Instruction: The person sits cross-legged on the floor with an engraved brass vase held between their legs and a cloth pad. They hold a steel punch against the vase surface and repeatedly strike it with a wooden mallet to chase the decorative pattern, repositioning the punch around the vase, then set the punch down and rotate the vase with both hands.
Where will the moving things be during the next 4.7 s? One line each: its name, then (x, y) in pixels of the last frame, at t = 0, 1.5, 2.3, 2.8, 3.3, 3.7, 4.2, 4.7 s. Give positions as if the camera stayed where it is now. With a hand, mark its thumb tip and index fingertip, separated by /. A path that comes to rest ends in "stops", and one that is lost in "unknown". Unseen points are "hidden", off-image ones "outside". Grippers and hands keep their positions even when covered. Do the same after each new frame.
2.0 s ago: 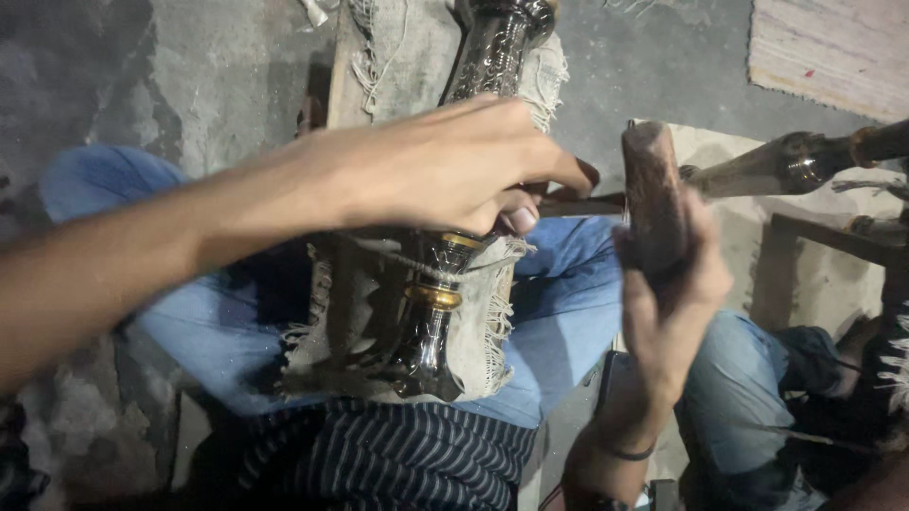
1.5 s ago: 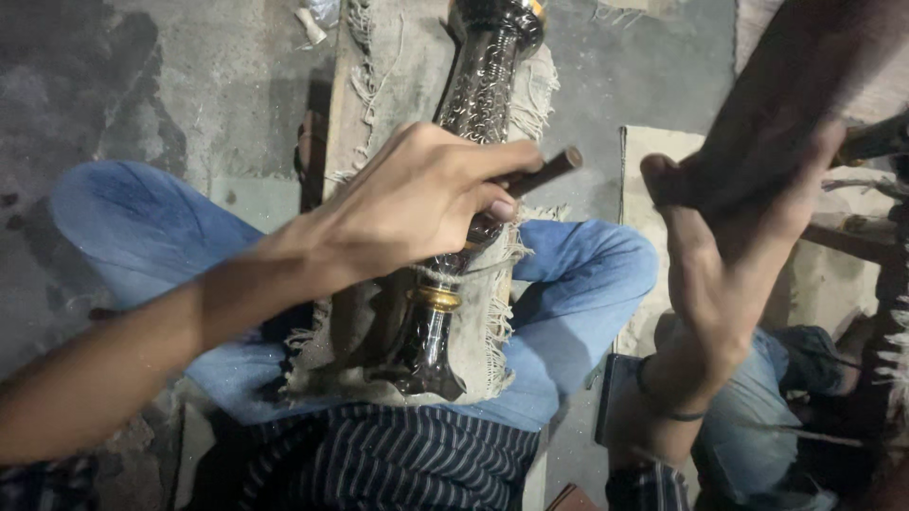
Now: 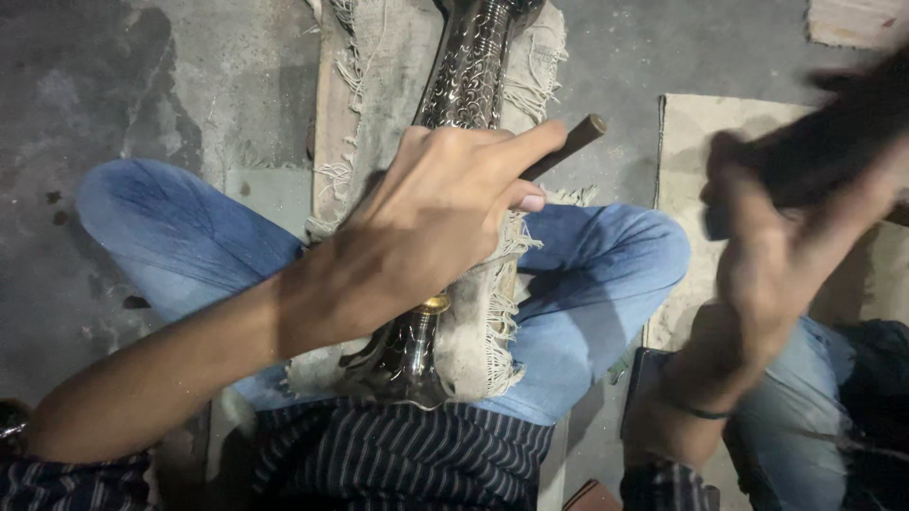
steel punch with red band: (554, 155) (586, 166) (563, 159) (547, 143) (561, 148) (571, 166) (580, 148) (587, 166)
wooden stick mallet: (824, 142) (769, 112) (841, 87) (846, 62) (791, 73) (826, 83) (737, 131) (711, 200)
left hand: (525, 177)/(569, 120) (557, 188)/(600, 146) (522, 174)/(582, 115) (529, 168)/(558, 116) (522, 169)/(573, 98) (497, 172)/(587, 121) (545, 176)/(560, 152) (553, 194)/(613, 130)
right hand: (724, 169)/(873, 91) (671, 182)/(753, 110) (759, 173)/(894, 61) (775, 157)/(875, 86) (689, 155)/(813, 33) (704, 159)/(785, 67) (665, 223)/(729, 145) (649, 225)/(696, 165)

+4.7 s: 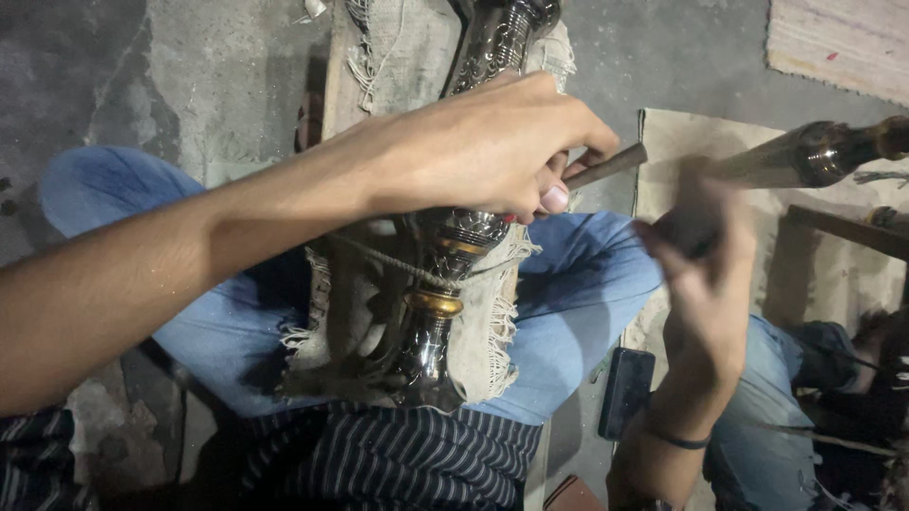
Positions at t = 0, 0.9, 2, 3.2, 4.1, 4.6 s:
steel punch with red band: (587, 175) (552, 166) (540, 148) (558, 153) (502, 157) (496, 154)
wooden stick mallet: (692, 210) (676, 121) (681, 48) (713, 96) (744, 20) (646, 30)
left hand: (553, 200)/(611, 142) (508, 172)/(560, 140) (519, 169)/(544, 134) (519, 166)/(568, 130) (476, 178)/(496, 141) (484, 179)/(490, 153)
right hand: (634, 232)/(679, 177) (666, 179)/(691, 87) (715, 136)/(714, 38) (688, 168)/(707, 103) (718, 109)/outside (680, 86)/outside

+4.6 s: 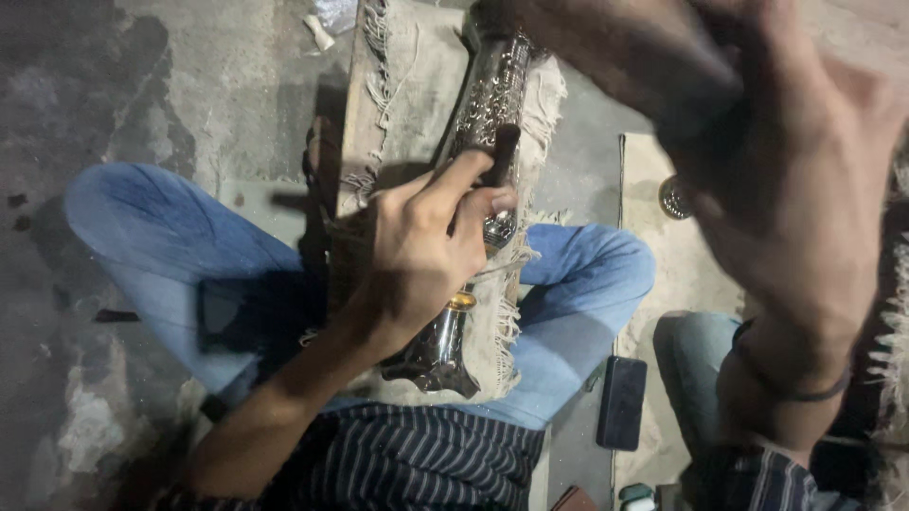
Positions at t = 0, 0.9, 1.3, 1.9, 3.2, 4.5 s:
steel punch with red band: (500, 166) (373, 171) (290, 215) (350, 184) (584, 220) (582, 222)
wooden stick mallet: (632, 57) (612, 202) (457, 433) (517, 434) (728, 247) (669, 244)
left hand: (490, 189)/(495, 165) (400, 183)/(399, 174) (317, 226)/(300, 214) (386, 214)/(371, 189) (552, 236)/(619, 195) (538, 232)/(596, 203)
right hand: (662, 103)/(652, 8) (649, 250)/(690, 181) (494, 433)/(498, 381) (495, 414)/(507, 376) (651, 264)/(766, 255) (648, 286)/(708, 231)

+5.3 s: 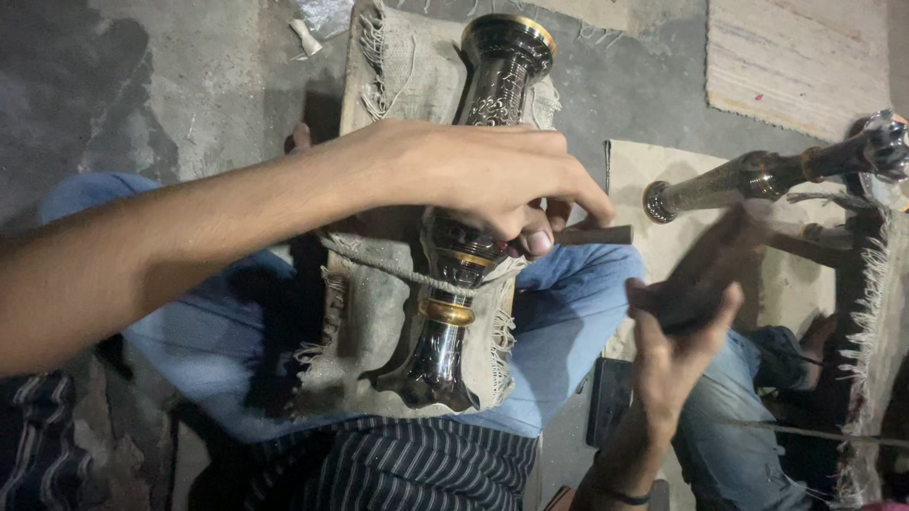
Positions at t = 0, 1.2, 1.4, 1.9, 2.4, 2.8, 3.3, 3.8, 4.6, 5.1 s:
steel punch with red band: (575, 237) (542, 204) (540, 201) (569, 225) (572, 242) (585, 250) (584, 246) (544, 210) (573, 229) (572, 255)
wooden stick mallet: (707, 267) (764, 155) (746, 217) (675, 232) (651, 273) (789, 312) (788, 246) (659, 180) (780, 227) (715, 306)
left hand: (546, 251)/(608, 216) (493, 201)/(548, 185) (474, 212)/(541, 177) (499, 211)/(578, 196) (542, 234)/(615, 243) (548, 245)/(615, 251) (535, 239)/(617, 220) (513, 203)/(560, 184) (515, 224)/(582, 200) (537, 239)/(600, 254)
right hand: (634, 296)/(728, 269) (700, 265)/(698, 179) (696, 250)/(705, 176) (674, 270)/(748, 168) (611, 306)/(658, 266) (695, 306)/(803, 271) (681, 276)/(778, 225) (714, 214)/(804, 134) (697, 267)/(806, 190) (661, 303)/(744, 288)

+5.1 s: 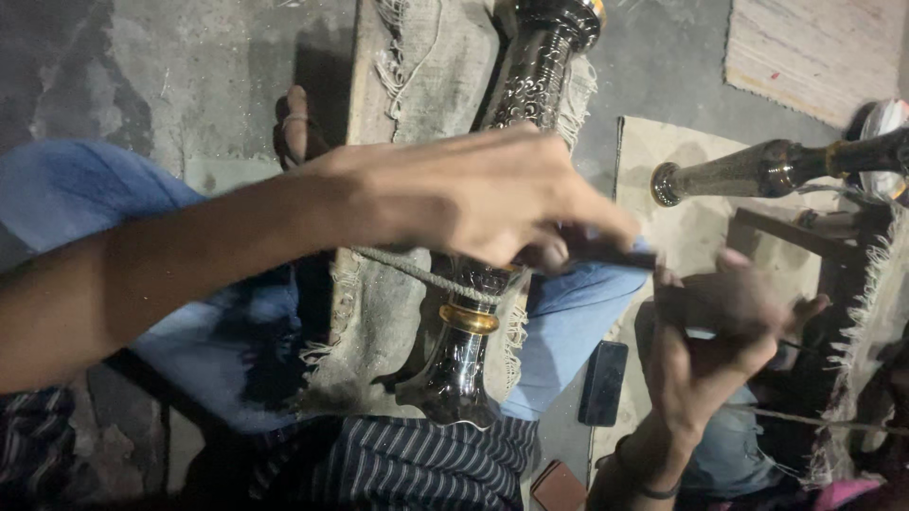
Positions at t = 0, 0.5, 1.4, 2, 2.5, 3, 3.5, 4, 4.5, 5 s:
steel punch with red band: (594, 251) (594, 231) (531, 206) (453, 196) (442, 228) (449, 219) (436, 218) (457, 178) (505, 187) (515, 181)
wooden stick mallet: (724, 301) (813, 318) (825, 119) (597, 87) (495, 163) (472, 160) (456, 156) (604, 230) (633, 170) (621, 100)
left hand: (558, 233)/(623, 252) (549, 222)/(627, 204) (499, 213)/(529, 198) (470, 217)/(469, 214) (454, 229)/(467, 223) (456, 231)/(464, 226) (447, 230)/(456, 231) (484, 205)/(472, 192) (502, 200)/(504, 187) (513, 197)/(512, 172)
right hand: (669, 294)/(757, 286) (741, 298)/(869, 284) (678, 137)/(738, 56) (688, 111)/outside (597, 101)/(509, 60) (605, 87)/(518, 79) (588, 101)/(520, 71) (559, 231)/(582, 220) (615, 213)/(642, 166) (675, 128)/(699, 26)

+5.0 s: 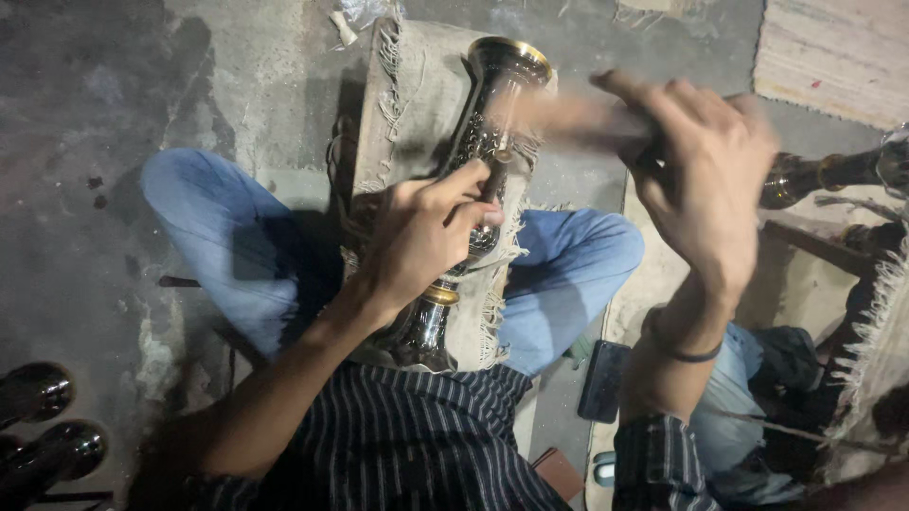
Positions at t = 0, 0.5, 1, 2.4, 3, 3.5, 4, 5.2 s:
steel punch with red band: (491, 189) (512, 188) (530, 195) (474, 184) (499, 189) (520, 192) (501, 185) (457, 185)
wooden stick mallet: (575, 124) (622, 134) (740, 149) (696, 63) (569, 143) (770, 136) (612, 112) (557, 134)
left hand: (490, 202)/(489, 182) (506, 211)/(511, 184) (518, 207)/(545, 170) (471, 203)/(471, 192) (493, 202)/(503, 175) (496, 200)/(533, 170) (490, 197)/(504, 181) (465, 195)/(462, 197)
right hand: (629, 146)/(627, 66) (628, 179)/(646, 123) (635, 197)/(680, 153) (643, 129)/(688, 30) (626, 164)/(606, 112) (642, 178)/(695, 122) (617, 191)/(604, 125) (638, 161)/(607, 100)

